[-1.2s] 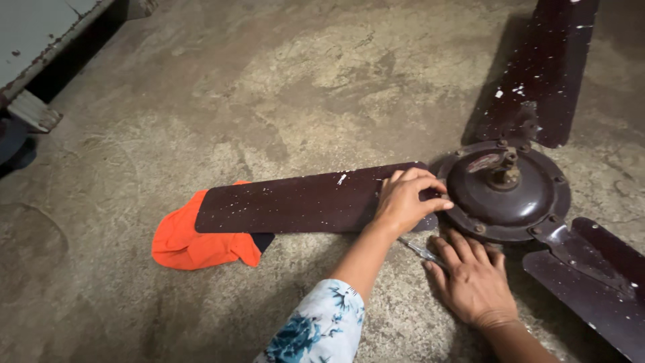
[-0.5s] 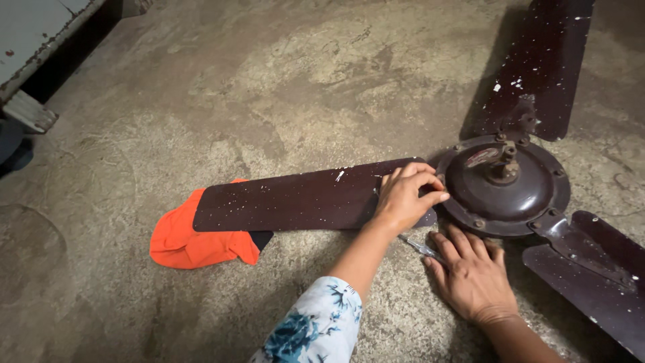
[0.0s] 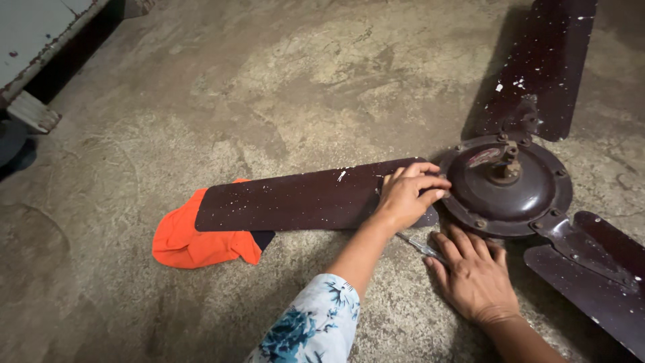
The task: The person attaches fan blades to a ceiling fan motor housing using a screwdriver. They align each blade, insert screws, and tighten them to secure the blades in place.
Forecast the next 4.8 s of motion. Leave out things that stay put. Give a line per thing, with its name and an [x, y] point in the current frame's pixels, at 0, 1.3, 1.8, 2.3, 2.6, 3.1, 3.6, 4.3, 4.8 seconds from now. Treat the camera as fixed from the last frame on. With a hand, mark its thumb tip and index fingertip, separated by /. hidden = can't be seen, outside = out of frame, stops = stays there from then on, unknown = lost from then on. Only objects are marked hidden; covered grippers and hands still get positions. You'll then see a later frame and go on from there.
left hand: [444, 195]/[447, 187] [444, 196]/[442, 190] [447, 195]/[438, 188] [438, 175]/[437, 172] [437, 176]/[436, 174] [438, 176]/[436, 174] [438, 176]/[436, 174] [438, 176]/[435, 173] [434, 179]/[434, 162]

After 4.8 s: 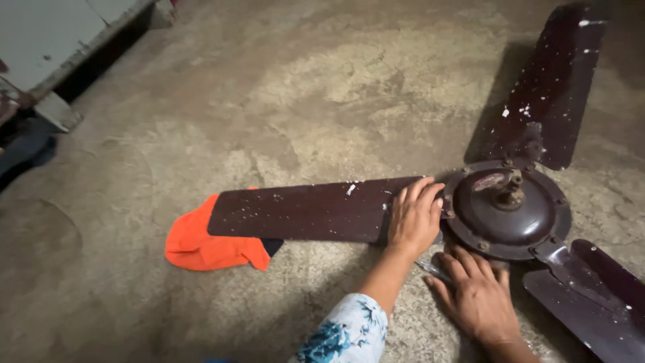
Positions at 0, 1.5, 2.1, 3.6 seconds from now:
left hand: [440, 201]/[441, 185] [471, 298]/[474, 245] [481, 318]/[479, 249] [478, 340]/[488, 254]
right hand: [430, 282]/[445, 255] [516, 286]/[523, 243] [510, 299]/[523, 252] [522, 293]/[524, 253]

